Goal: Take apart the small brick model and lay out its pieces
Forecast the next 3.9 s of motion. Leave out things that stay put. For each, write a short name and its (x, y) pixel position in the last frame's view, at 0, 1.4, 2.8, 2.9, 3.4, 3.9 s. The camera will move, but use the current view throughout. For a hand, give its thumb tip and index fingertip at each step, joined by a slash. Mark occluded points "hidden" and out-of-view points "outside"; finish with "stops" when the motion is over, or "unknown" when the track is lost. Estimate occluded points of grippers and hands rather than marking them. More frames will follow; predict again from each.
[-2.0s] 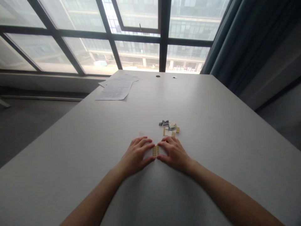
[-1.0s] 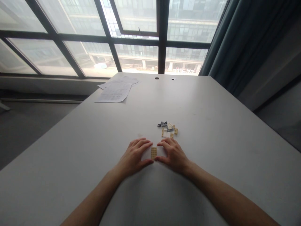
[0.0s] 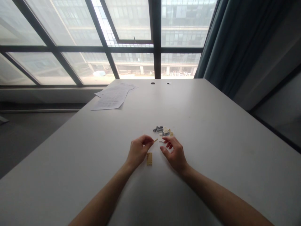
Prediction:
long thin tan strip: (155, 141) (156, 153) (154, 158) stops
small tan plate: (167, 140) (167, 140) (167, 140) (167, 140) (169, 141) (160, 162)
left hand: (154, 141)/(153, 143) (149, 152)/(149, 144) (152, 166)/(152, 149) (151, 165)/(152, 149) (151, 164)/(152, 150) (159, 167)/(162, 160)
right hand: (162, 147)/(162, 139) (155, 161)/(155, 146) (159, 153)/(159, 144) (166, 145)/(165, 138) (169, 143)/(168, 142) (161, 162)/(159, 168)

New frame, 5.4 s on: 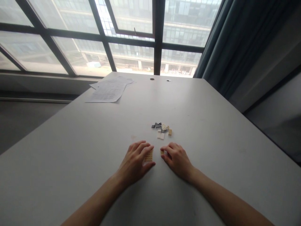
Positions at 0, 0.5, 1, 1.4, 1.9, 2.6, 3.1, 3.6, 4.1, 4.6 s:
short thin tan piece: hidden hidden hidden (165, 136) (165, 139) (165, 143) (163, 147) (161, 147) (165, 152) (167, 157)
left hand: (154, 162)/(154, 148) (153, 161)/(153, 148) (153, 160)/(153, 148) (156, 146)/(158, 140) (168, 138)/(167, 136) (165, 149)/(165, 143) (162, 150)/(162, 148) (159, 147)/(159, 147) (162, 156)/(164, 155) (162, 158)/(164, 155)
right hand: (163, 154)/(161, 151) (172, 131)/(170, 124) (166, 136)/(164, 132) (171, 139)/(169, 136) (173, 137)/(171, 135) (167, 145)/(164, 152) (163, 149)/(165, 152) (167, 150)/(164, 150) (168, 157)/(167, 160) (169, 159)/(166, 155)

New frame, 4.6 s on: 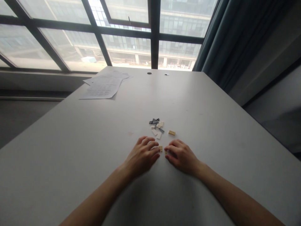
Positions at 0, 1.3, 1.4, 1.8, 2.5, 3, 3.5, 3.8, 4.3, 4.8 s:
left hand: (160, 154)/(162, 151) (159, 151)/(161, 150) (159, 151)/(162, 148) (157, 151)/(163, 149) (160, 153)/(163, 153) (160, 154)/(164, 153) (160, 153)/(164, 151) (160, 153)/(164, 151) (152, 135)/(152, 131) (154, 134)/(155, 132)
right hand: (167, 155)/(164, 151) (164, 152)/(163, 148) (164, 152)/(164, 148) (161, 153)/(165, 152) (167, 149)/(161, 148) (164, 152)/(165, 150) (164, 149)/(163, 147) (164, 149)/(163, 147) (168, 145)/(166, 142) (168, 144)/(166, 141)

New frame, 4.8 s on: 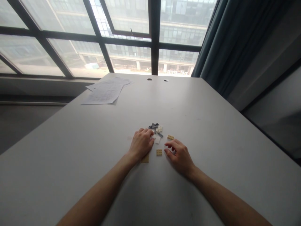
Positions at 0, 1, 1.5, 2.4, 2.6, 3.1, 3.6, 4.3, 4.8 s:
white plate: (153, 136) (165, 146) (139, 138) (139, 138) (140, 138) (142, 139) (154, 154) (158, 165) (158, 164)
white plate: (158, 140) (158, 140) (158, 140) (155, 140) (155, 140) (170, 138) (167, 154) (163, 165) (162, 164)
left hand: (153, 138)/(154, 137) (165, 147)/(164, 144) (135, 137)/(138, 135) (137, 138)/(140, 135) (137, 139)/(140, 135) (139, 140)/(142, 135) (155, 159)/(154, 153) (157, 171)/(157, 167) (157, 167)/(159, 165)
right hand: (167, 149)/(165, 146) (170, 149)/(166, 145) (162, 145)/(161, 139) (154, 144)/(155, 139) (155, 143)/(155, 138) (171, 141)/(167, 137) (167, 163)/(166, 151) (164, 169)/(163, 161) (162, 168)/(162, 161)

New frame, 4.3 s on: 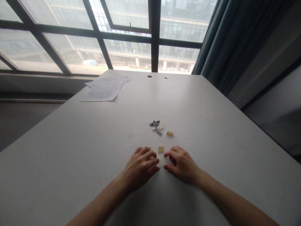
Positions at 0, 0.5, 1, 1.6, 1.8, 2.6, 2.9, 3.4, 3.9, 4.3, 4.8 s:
white plate: (160, 161) (160, 160) (160, 161) (161, 162) (166, 162) (172, 162) (172, 162) (174, 162) (177, 160) (179, 158) (179, 157)
white plate: (165, 161) (164, 160) (163, 160) (165, 161) (170, 161) (176, 162) (176, 162) (178, 161) (181, 160) (183, 158) (183, 156)
left hand: (159, 167)/(159, 164) (159, 164)/(161, 161) (154, 157)/(156, 153) (148, 159)/(151, 146) (148, 161)/(150, 147) (146, 161)/(149, 145) (147, 159)/(150, 146) (149, 158)/(152, 147) (148, 160)/(152, 145) (146, 158)/(149, 145) (147, 160)/(149, 145)
right hand: (166, 165)/(164, 158) (164, 164)/(163, 158) (163, 165)/(163, 155) (164, 166)/(162, 159) (169, 167)/(167, 160) (175, 167)/(173, 159) (175, 167)/(173, 159) (177, 167)/(174, 159) (180, 165)/(177, 158) (181, 162)/(179, 155) (183, 161)/(180, 155)

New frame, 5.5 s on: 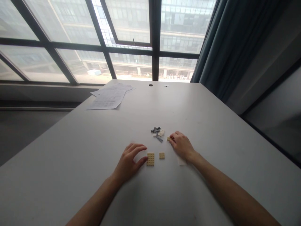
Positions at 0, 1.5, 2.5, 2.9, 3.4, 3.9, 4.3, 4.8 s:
thick tan brick: (169, 139) (160, 168) (163, 168) stops
dark grey plate: (157, 129) (157, 129) (157, 129) (157, 129) (157, 129) (157, 129) (157, 130) (167, 141)
left hand: (147, 157)/(147, 150) (157, 162)/(157, 163) (160, 172)/(164, 162) (160, 173)/(163, 165) stops
right hand: (170, 140)/(169, 139) (161, 172)/(163, 167) (164, 173)/(162, 167) (161, 173)/(162, 166) (173, 138)/(170, 134) (161, 130)/(156, 130) (157, 130)/(157, 131) (171, 143)/(166, 140)

